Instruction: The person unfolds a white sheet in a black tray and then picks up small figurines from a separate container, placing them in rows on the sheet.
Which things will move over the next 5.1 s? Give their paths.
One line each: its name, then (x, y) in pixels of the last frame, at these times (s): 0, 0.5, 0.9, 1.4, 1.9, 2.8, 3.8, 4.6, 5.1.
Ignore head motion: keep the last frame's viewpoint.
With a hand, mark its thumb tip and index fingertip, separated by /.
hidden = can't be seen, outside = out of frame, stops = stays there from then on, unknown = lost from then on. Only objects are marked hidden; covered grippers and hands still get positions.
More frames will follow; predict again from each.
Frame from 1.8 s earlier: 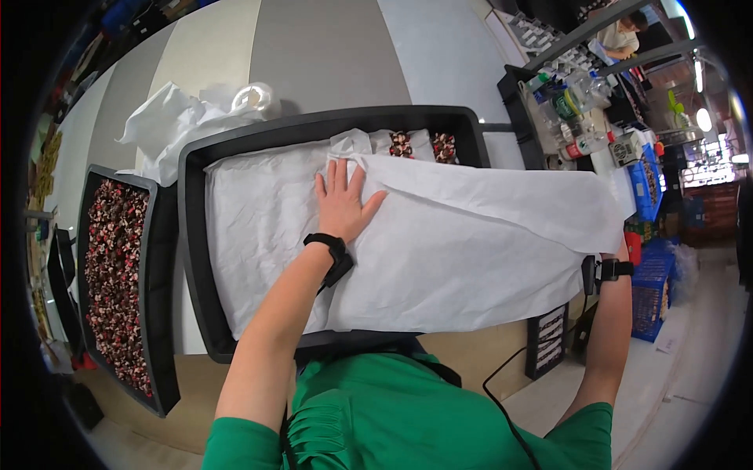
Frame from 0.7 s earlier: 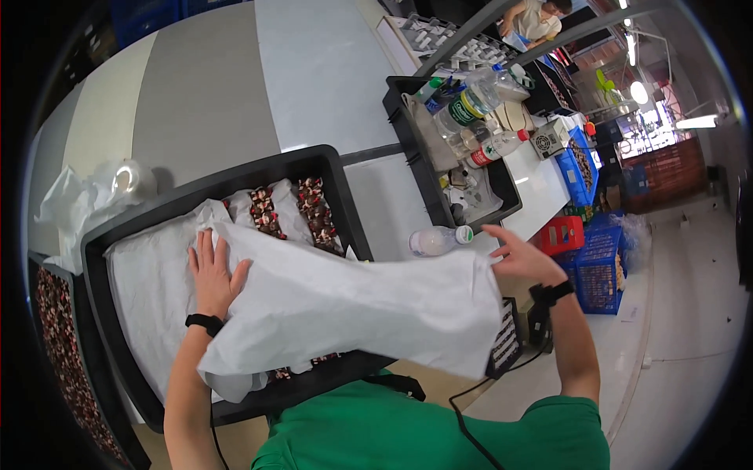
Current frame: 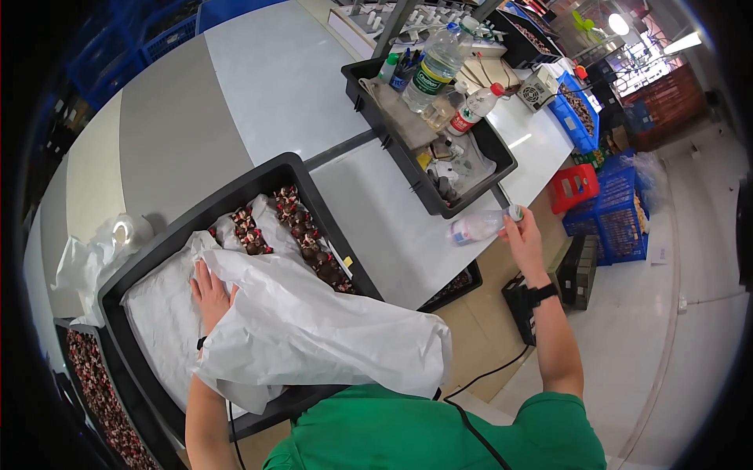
large white paper sheet: (324, 329) (318, 325) (316, 330) (337, 255) (339, 259) (325, 261) (328, 270) (327, 336) (317, 334)
left hand: (233, 286)/(212, 272) (244, 278)/(218, 264) (250, 277)/(223, 256) (248, 279)/(218, 255) (242, 286)/(212, 262) (247, 281)/(217, 259) (311, 372)/(277, 336) (262, 364)/(239, 339) (283, 385)/(276, 351)
right hand: (503, 220)/(507, 211) (454, 329)/(456, 288) (436, 331)/(436, 318) (417, 129)/(419, 121) (341, 129)/(340, 118) (338, 155)/(350, 145) (334, 110)/(334, 101) (305, 332)/(276, 323) (273, 297)/(269, 292)

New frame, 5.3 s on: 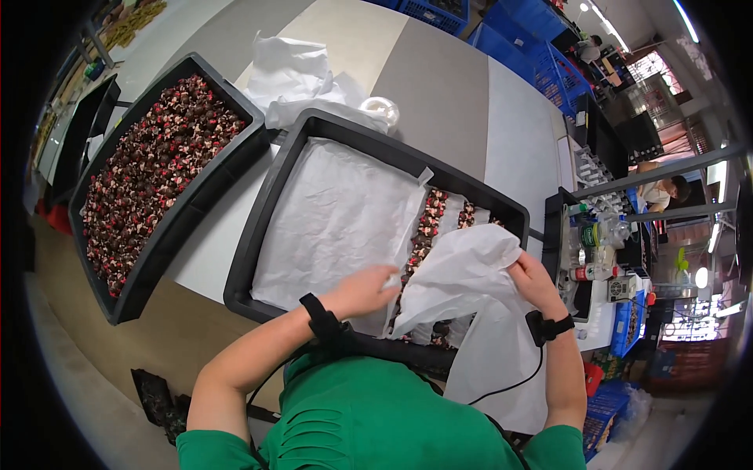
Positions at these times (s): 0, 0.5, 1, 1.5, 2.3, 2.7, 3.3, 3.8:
large white paper sheet: (485, 311) (491, 314) (500, 308) (505, 290) (524, 291) (522, 303) (524, 291) (524, 291)
small clear plastic bottle: (571, 330) (571, 330) (571, 330) (571, 330) (571, 330) (594, 340) (543, 306) hidden
pleated white liner paper: (341, 229) (349, 228) (356, 234) (374, 221) (374, 221) (374, 221) (374, 221) (339, 237)
left hand: (398, 298)/(398, 273) (406, 268)/(411, 241) (425, 281)/(427, 254) (407, 287)/(411, 266) (505, 305)/(513, 287) (525, 280)/(530, 273) (457, 289)/(457, 270) (377, 324)/(365, 306)
right hand: (508, 262)/(502, 254) (534, 270)/(528, 262) (542, 256)/(534, 248) (558, 246)/(557, 243) (581, 306)/(591, 301) (595, 354)/(601, 351) (532, 313)/(543, 299) (418, 260)/(440, 234)

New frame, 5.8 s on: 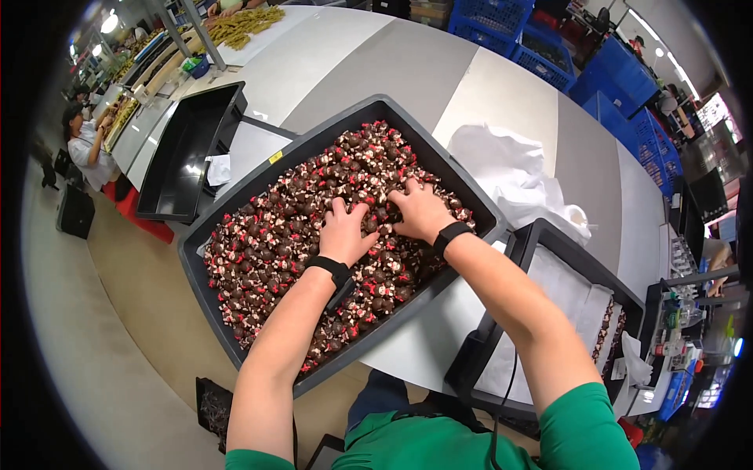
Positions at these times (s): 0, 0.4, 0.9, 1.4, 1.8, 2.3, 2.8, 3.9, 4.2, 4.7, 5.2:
handful of small figurines: (400, 202) (389, 220) (385, 237) (559, 302) (567, 291) (590, 294) (594, 292) stops
handful of small figurines: (355, 214) (365, 223) (366, 228) (300, 220) (527, 311) (572, 282) (573, 290) (539, 293) stops
left hand: (376, 235)/(364, 207) (383, 242)/(370, 217) (374, 247)/(376, 225) (303, 203)/(304, 187) (545, 292)/(536, 282) (574, 290)/(567, 276) (566, 293)/(569, 284) (571, 295)/(571, 291) (571, 298)/(572, 295) stops
right hand: (400, 226)/(396, 195) (399, 240)/(387, 217) (385, 253)/(377, 236) (547, 305)/(546, 290) (567, 287)/(566, 278) (588, 297)/(594, 284) (590, 299)/(596, 286) (581, 303)/(588, 293) (579, 305)/(586, 296) (594, 303)/(593, 309) (584, 315)/(587, 310)

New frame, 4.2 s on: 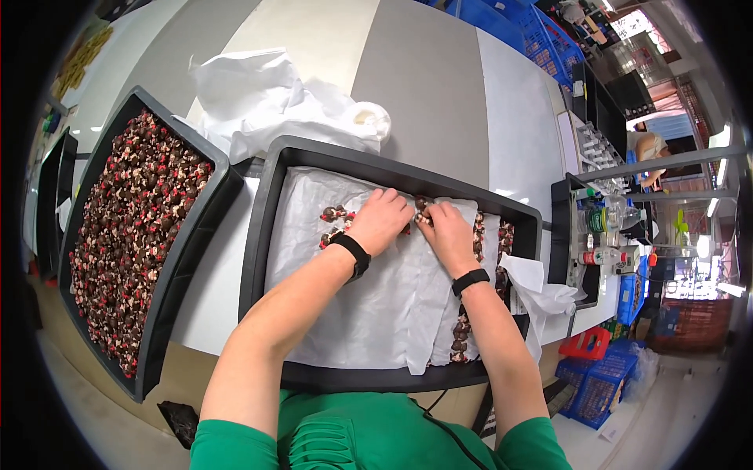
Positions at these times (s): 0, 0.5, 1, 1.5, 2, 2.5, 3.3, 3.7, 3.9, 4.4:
brown and red figurine: hidden (452, 236) (438, 232) (422, 240) stops
brown and red figurine: hidden hidden hidden hidden hidden (426, 227) (417, 222) (424, 221) (455, 242) (456, 246)
left hand: (399, 221)/(402, 217) (409, 229)/(410, 217) (414, 224)/(411, 215) (404, 223)/(407, 212) (408, 243)/(410, 225) (399, 252)/(400, 236) (398, 255)/(400, 238) (403, 250)/(404, 236) stops
right hand: (422, 226)/(429, 214) (442, 220)/(447, 227) (433, 238)/(438, 231) (423, 241)/(430, 234) (427, 236)/(432, 233) (424, 236)/(428, 221) (422, 229)/(417, 215) (428, 230)/(430, 218) (448, 228)/(445, 219) (463, 232)/(450, 235)

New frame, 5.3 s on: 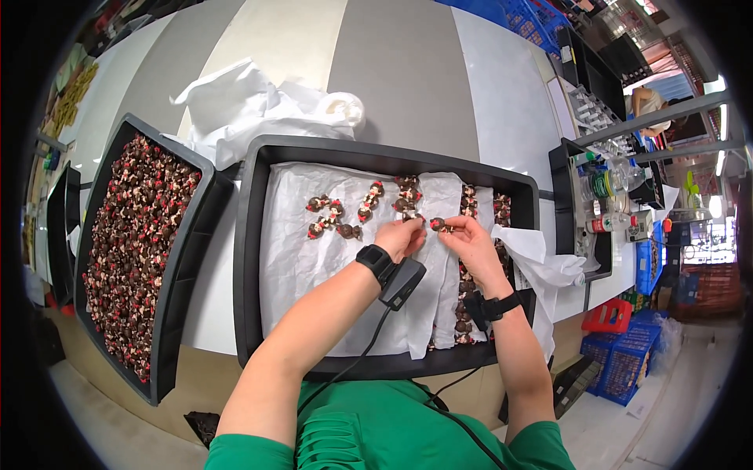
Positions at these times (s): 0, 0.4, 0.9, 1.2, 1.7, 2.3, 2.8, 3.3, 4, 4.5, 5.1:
brown and red figurine: (441, 224) (434, 221) (406, 227) (404, 228) hidden hidden hidden hidden hidden hidden hidden
brown and red figurine: (366, 210) (366, 210) (366, 210) (366, 206) (394, 232) (403, 239) (398, 227) (402, 236) hidden hidden hidden
brown and red figurine: (375, 190) (375, 190) (375, 190) (375, 190) (375, 190) (375, 190) (378, 191) (379, 193) (391, 256) stops
left hand: (419, 218)/(418, 224) (409, 216)/(413, 225) (395, 238)/(400, 235) (368, 219)/(366, 202) (387, 243)/(388, 232) (401, 252)/(395, 236) (378, 211)/(375, 195) (375, 201)/(374, 187) (386, 265)/(388, 240) (385, 268)/(385, 248) (392, 263)/(386, 251)
right hand: (442, 234)/(445, 223) (434, 230)/(439, 222) (409, 235)/(414, 223) (410, 234)/(415, 223) (413, 235)/(417, 222) (410, 249)/(414, 231) (404, 250)/(401, 240) (409, 245)/(412, 233) (406, 244)/(409, 214) (402, 239)/(407, 211) (402, 239)/(405, 210)

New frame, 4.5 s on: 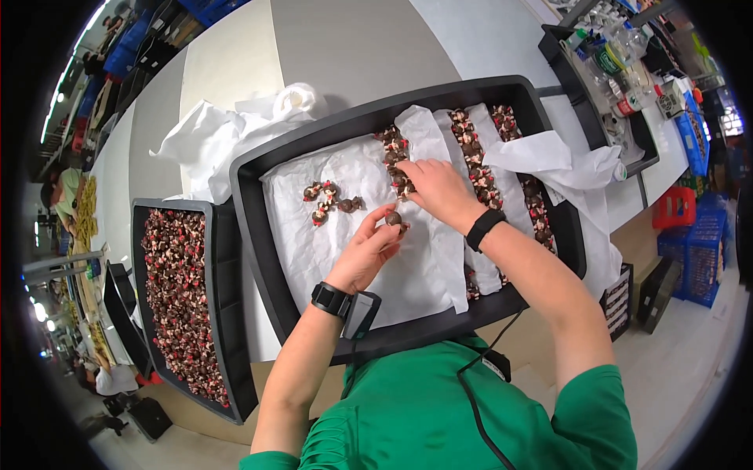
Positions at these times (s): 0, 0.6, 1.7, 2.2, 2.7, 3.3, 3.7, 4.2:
brown and red figurine: (394, 220) (404, 216) (413, 201) hidden hidden hidden hidden hidden
brown and red figurine: (351, 204) (351, 204) (386, 209) (414, 218) (416, 216) (417, 211) (412, 206) (418, 222)
brown and red figurine: (329, 192) (329, 192) (329, 192) (329, 192) (329, 192) (329, 192) (337, 197) (380, 230)
left hand: (396, 230)/(394, 209) (409, 221)/(401, 210) (382, 226)/(379, 210) (427, 225)/(434, 227) (418, 226)/(414, 217) (417, 224)/(413, 214) (341, 201)/(339, 182) (387, 238)/(384, 220)
right hand: (411, 194)/(402, 164) (412, 193)/(401, 164) (425, 205)/(427, 195) (419, 221)/(417, 208) (427, 221)/(432, 212) (422, 219)/(427, 207) (418, 221)/(413, 218) (426, 226)/(417, 214)

